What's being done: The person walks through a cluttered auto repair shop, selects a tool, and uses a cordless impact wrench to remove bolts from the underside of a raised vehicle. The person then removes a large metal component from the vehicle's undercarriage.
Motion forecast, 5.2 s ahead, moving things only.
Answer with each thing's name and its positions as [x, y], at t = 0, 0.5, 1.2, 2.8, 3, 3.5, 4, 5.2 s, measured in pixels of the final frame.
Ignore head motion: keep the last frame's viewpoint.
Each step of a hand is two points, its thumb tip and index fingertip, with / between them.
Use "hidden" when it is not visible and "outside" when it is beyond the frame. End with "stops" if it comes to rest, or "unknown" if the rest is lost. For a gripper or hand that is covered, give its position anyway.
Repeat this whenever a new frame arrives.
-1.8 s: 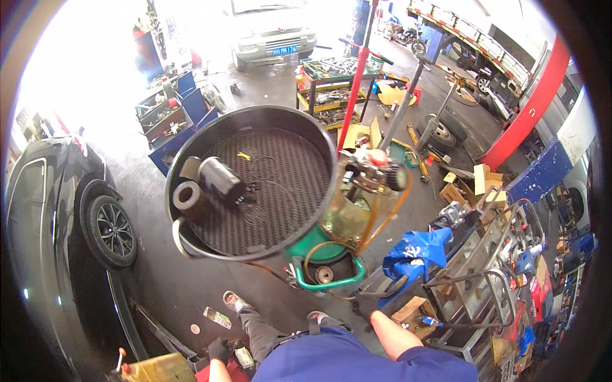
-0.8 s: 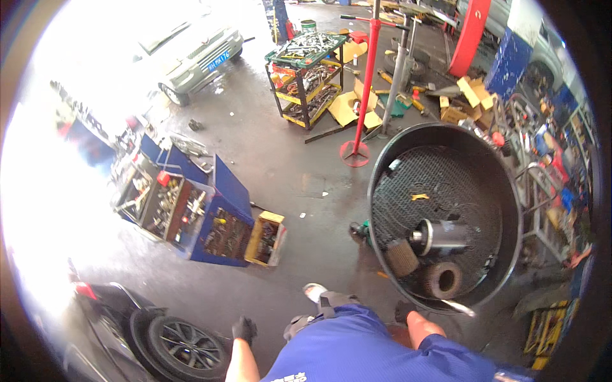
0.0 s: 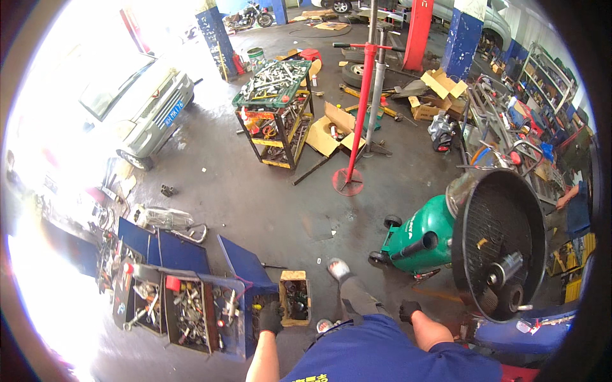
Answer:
left hand: [279, 309]/[279, 306] [270, 275]/[267, 273] [213, 212]/[211, 214] [241, 91]/[241, 95] [242, 87]/[243, 91] [253, 85]/[255, 84] [257, 83]/[259, 83] [262, 77]/[263, 80]
right hand: [401, 300]/[399, 307] [372, 197]/[370, 204] [321, 179]/[320, 181] [240, 148]/[238, 147] [239, 148]/[236, 148] [215, 157]/[213, 155] [201, 141]/[200, 140] [198, 147]/[198, 148]

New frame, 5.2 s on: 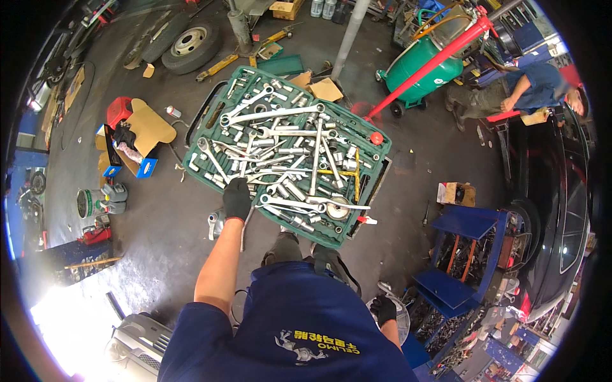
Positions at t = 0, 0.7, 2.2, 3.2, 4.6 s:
left hand: [244, 182]/[245, 181] [238, 185]/[239, 183] [232, 193]/[233, 190] [222, 189]/[217, 185] [222, 178]/[213, 175]
right hand: [382, 296]/[376, 297] [384, 289]/[381, 291] [381, 285]/[379, 288] [376, 282]/[374, 286] [354, 287]/[353, 287]

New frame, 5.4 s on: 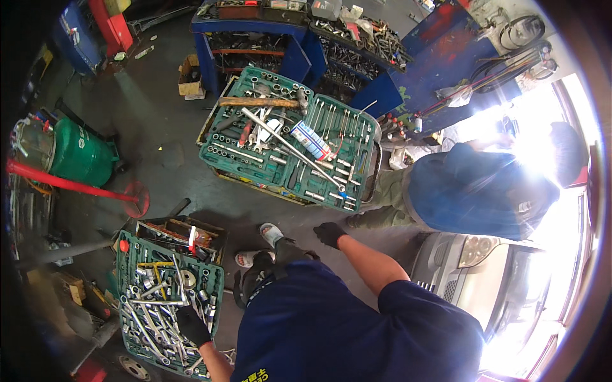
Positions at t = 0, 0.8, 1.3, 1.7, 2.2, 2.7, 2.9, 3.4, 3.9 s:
chrome deep socket: hidden hidden hidden [323, 171] [308, 176] [294, 155] [296, 154] [281, 126] [192, 105]
left hand: [188, 308]/[190, 310] [215, 304]/[216, 307] [239, 308]/[237, 310] [233, 308]/[232, 310] [217, 265]/[215, 263] [276, 163]/[274, 158] [281, 152]/[280, 151] [277, 141]/[285, 128] [194, 111]/[198, 111]
right hand: [315, 231]/[316, 235] [324, 194]/[328, 181] [325, 181]/[326, 170] [328, 182]/[335, 180] [315, 187]/[317, 177] [306, 161]/[305, 148] [298, 161]/[296, 151] [284, 128]/[281, 113] [214, 122]/[218, 117]

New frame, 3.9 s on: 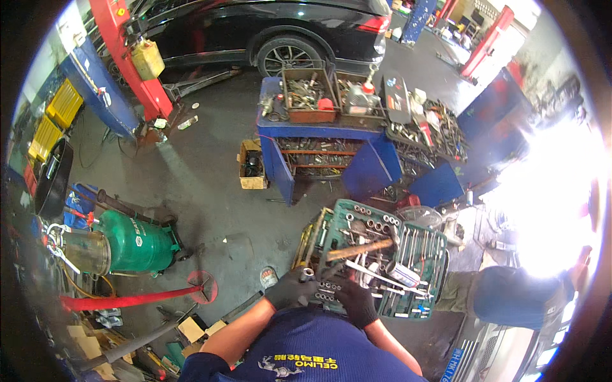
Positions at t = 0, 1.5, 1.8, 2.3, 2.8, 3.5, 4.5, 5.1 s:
left hand: [315, 283]/[315, 279] [148, 181]/[151, 188] [138, 166]/[142, 175] [137, 104]/[142, 110] [127, 108]/[128, 112] [83, 162]/[85, 162] [54, 160]/[56, 159] [42, 164]/[44, 164]
right hand: [337, 295]/[338, 286] [212, 177]/[213, 177] [213, 148]/[213, 147] [180, 103]/[181, 102] [158, 110]/[161, 111] [114, 120]/[114, 122] [85, 124]/[87, 123] [67, 132]/[68, 132]

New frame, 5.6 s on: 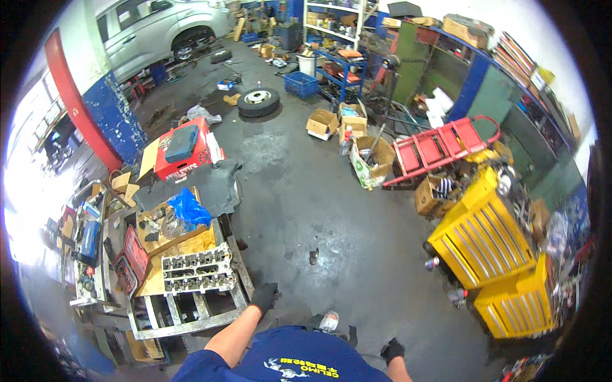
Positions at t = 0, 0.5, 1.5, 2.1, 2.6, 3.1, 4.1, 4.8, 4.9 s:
left hand: [276, 292]/[276, 294] [291, 218]/[290, 220] [251, 128]/[253, 132] [230, 95]/[230, 97] [211, 99]/[212, 101] [198, 90]/[199, 91] [186, 85]/[187, 85] [188, 81]/[187, 80] [190, 78]/[190, 79]
right hand: [393, 339]/[390, 340] [390, 276]/[393, 272] [332, 116]/[334, 118] [306, 126]/[311, 130] [268, 86]/[270, 87] [255, 83]/[256, 85] [224, 61]/[225, 63] stops

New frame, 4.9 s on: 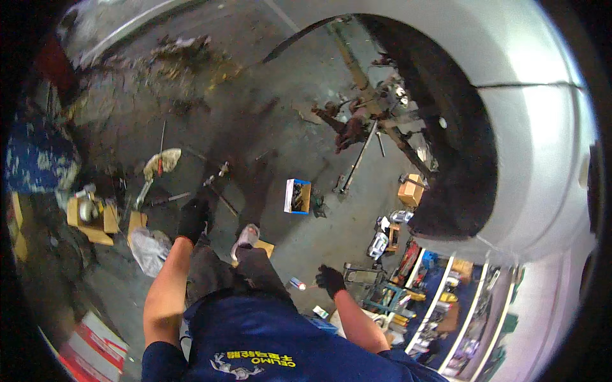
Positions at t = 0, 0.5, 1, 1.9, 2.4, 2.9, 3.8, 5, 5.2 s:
small blue and white parts box: [297, 196] [297, 196] [298, 196] [290, 269] hidden hidden hidden hidden hidden
large ball-peen hammer with reddish handle: [209, 161] [209, 161] [209, 161] [209, 161] [209, 161] [209, 161] [201, 156] [138, 181] [138, 181]
small ball-peen hammer with dark handle: [221, 197] [221, 197] [221, 197] [221, 197] [221, 197] [221, 197] [205, 158] [142, 193] [142, 193]
short metal tool: [262, 156] [262, 156] [262, 156] [262, 156] [248, 162] [232, 169] [222, 166] hidden hidden
left hand: [205, 212]/[206, 205] [229, 218]/[228, 219] [236, 181]/[233, 181] [250, 186]/[246, 184] [242, 200]/[239, 199] [244, 199]/[244, 198] [241, 178]/[243, 181] [217, 165]/[217, 163] [221, 163]/[220, 161]
right hand: [319, 269]/[317, 270] [294, 229]/[296, 230] [286, 210]/[293, 207] [291, 267]/[293, 266] [251, 160]/[254, 156] [230, 176]/[233, 175] [211, 167]/[214, 162] [165, 194]/[164, 190] [190, 185]/[192, 181]

